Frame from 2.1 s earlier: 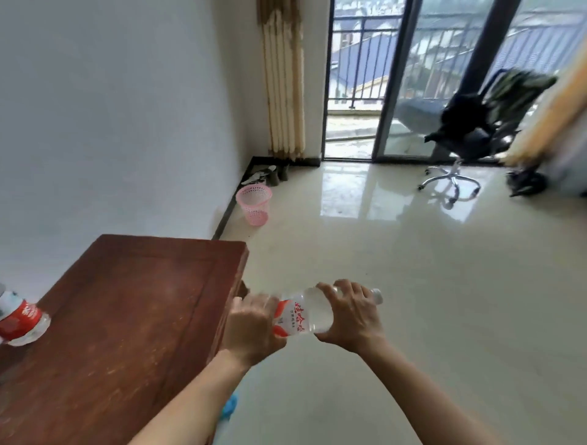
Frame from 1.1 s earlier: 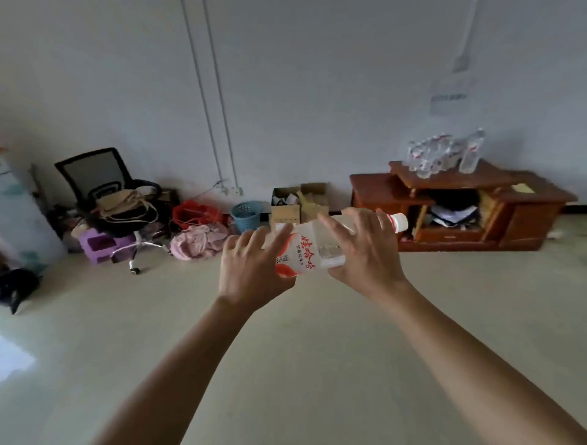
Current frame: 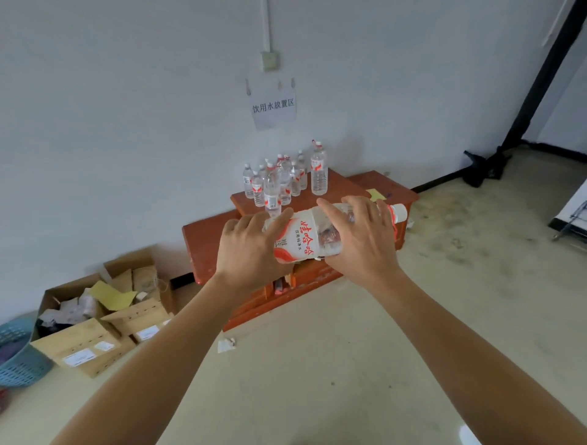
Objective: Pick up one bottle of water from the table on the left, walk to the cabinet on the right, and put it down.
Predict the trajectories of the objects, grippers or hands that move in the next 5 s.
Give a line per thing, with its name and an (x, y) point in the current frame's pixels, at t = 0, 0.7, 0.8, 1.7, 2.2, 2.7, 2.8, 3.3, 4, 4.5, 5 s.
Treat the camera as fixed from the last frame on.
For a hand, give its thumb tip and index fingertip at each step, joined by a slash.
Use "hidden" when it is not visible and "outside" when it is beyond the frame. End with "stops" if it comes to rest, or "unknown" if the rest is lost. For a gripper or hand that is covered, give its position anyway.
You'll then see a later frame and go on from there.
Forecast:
Wahaha water bottle with white cap and red handle: (316, 233) (363, 136) (361, 130) (321, 142) (315, 152) (314, 158) (314, 159) (321, 147) hidden hidden hidden
left hand: (293, 263)/(283, 211) (356, 152)/(345, 134) (354, 143)/(342, 129) (320, 162)/(307, 154) (295, 163)/(286, 152) (296, 165)/(287, 153) (295, 165)/(287, 154) (279, 136)/(267, 133) (215, 162)/(176, 157) unknown
right hand: (323, 253)/(327, 198) (363, 158)/(370, 126) (362, 152)/(368, 122) (327, 123)/(329, 128) (308, 145)/(312, 147) (305, 159)/(310, 153) (306, 159)/(310, 155) (296, 131)/(291, 125) (205, 153)/(178, 124) unknown

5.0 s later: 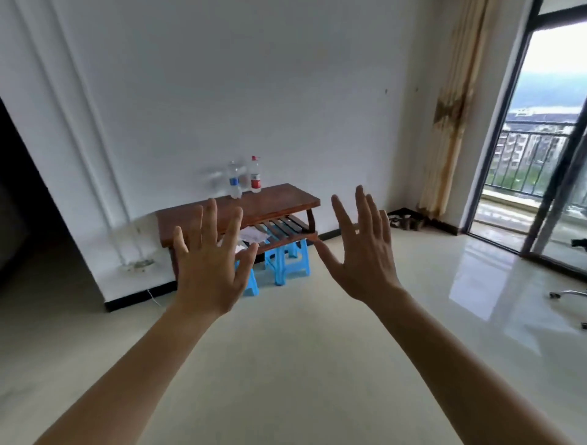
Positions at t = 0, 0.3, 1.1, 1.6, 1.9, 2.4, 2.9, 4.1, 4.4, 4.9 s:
red-capped water bottle with red and white label: (255, 175) (255, 175) (255, 175) (255, 175) (255, 175) (255, 175) (251, 174) (274, 201) (270, 205) (269, 208)
left hand: (248, 245)/(234, 211) (225, 198)/(211, 179) (258, 154)/(249, 146) (249, 161)/(241, 155) (249, 160)/(242, 154) (253, 163)/(245, 159) (244, 169)/(236, 164) (270, 191)/(271, 184) (266, 193)/(267, 187) (266, 196)/(264, 191)
right hand: (316, 239)/(337, 195) (269, 201)/(278, 169) (282, 156)/(288, 141) (268, 165)/(269, 149) (269, 163)/(270, 148) (266, 159)/(264, 148) (248, 160)/(247, 156) (279, 189)/(279, 184) (274, 193)/(274, 186) (276, 196)/(273, 187)

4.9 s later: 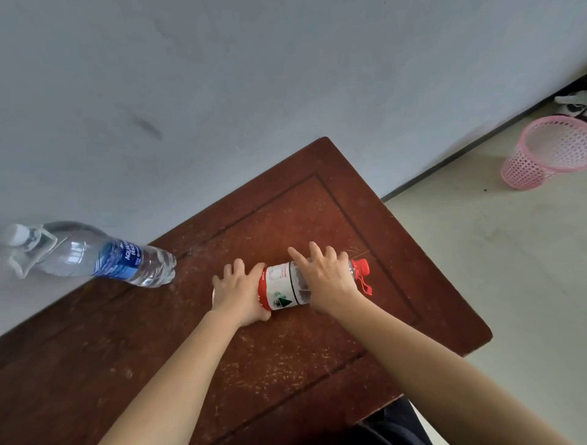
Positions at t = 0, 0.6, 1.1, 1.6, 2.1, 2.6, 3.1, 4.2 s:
red-capped water bottle with red and white label: (289, 284) (305, 305) outside hidden hidden hidden hidden hidden
left hand: (272, 313)/(262, 262) (272, 350)/(267, 296) unknown
right hand: (308, 294)/(294, 243) (327, 344)/(308, 293) unknown

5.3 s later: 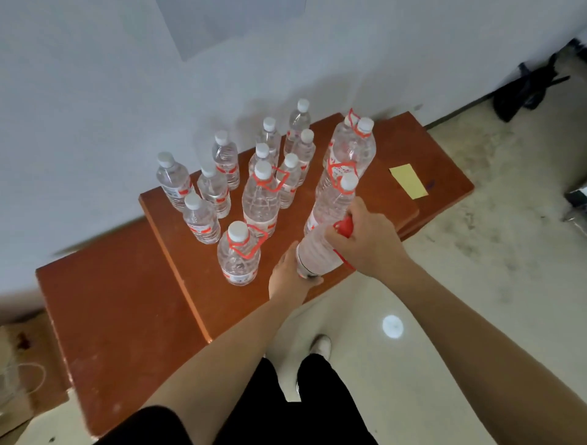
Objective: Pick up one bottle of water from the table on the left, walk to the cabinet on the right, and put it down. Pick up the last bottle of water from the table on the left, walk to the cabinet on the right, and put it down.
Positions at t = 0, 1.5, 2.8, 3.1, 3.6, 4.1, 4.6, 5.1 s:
red-capped water bottle with red and white label: (320, 250) (310, 238) stops
left hand: (324, 279)/(300, 243) (470, 335)/(457, 314) unknown
right hand: (326, 225)/(346, 221) (578, 421)/outside unknown

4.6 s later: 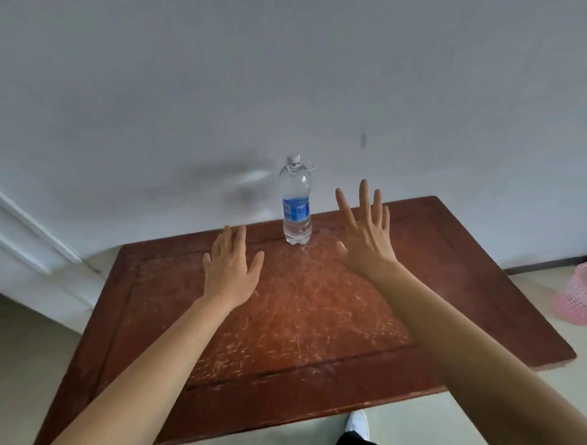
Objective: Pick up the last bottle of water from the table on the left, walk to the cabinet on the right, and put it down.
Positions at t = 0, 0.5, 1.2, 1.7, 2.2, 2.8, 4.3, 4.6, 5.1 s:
Aquafina water bottle with blue label: (295, 204) (297, 202) (353, 249) (350, 254) (343, 278) (239, 368) hidden hidden hidden
left hand: (260, 251)/(241, 226) (273, 234)/(247, 212) (328, 250)/(338, 222) (329, 253)/(336, 223) (332, 288)/(323, 256) (245, 423)/(203, 389) unknown
right hand: (341, 239)/(344, 187) (282, 174)/(282, 156) (390, 255)/(390, 228) (361, 255)/(366, 221) (365, 274)/(352, 240) (267, 363)/(233, 339) unknown

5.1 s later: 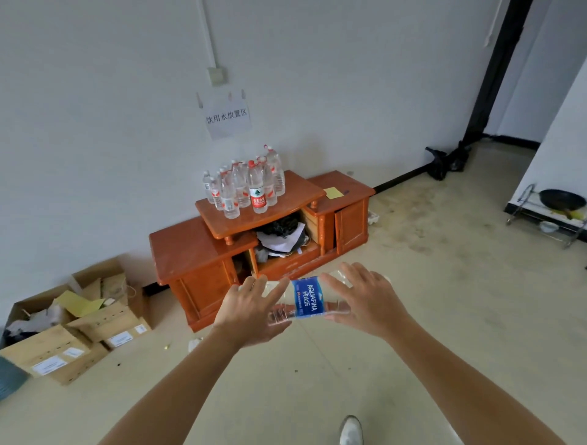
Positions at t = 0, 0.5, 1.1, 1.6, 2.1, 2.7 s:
Aquafina water bottle with blue label: (309, 296) (289, 193) (288, 158) (308, 158) (302, 156) (298, 159)
left hand: (293, 322)/(287, 273) (280, 205)/(274, 180) (280, 164)/(279, 150) (302, 162)/(299, 154) (284, 150)/(282, 144) (278, 154)/(277, 151)
right hand: (330, 322)/(330, 280) (300, 206)/(299, 186) (294, 166)/(297, 153) (314, 160)/(314, 152) (308, 155)/(303, 152) (301, 159)/(298, 158)

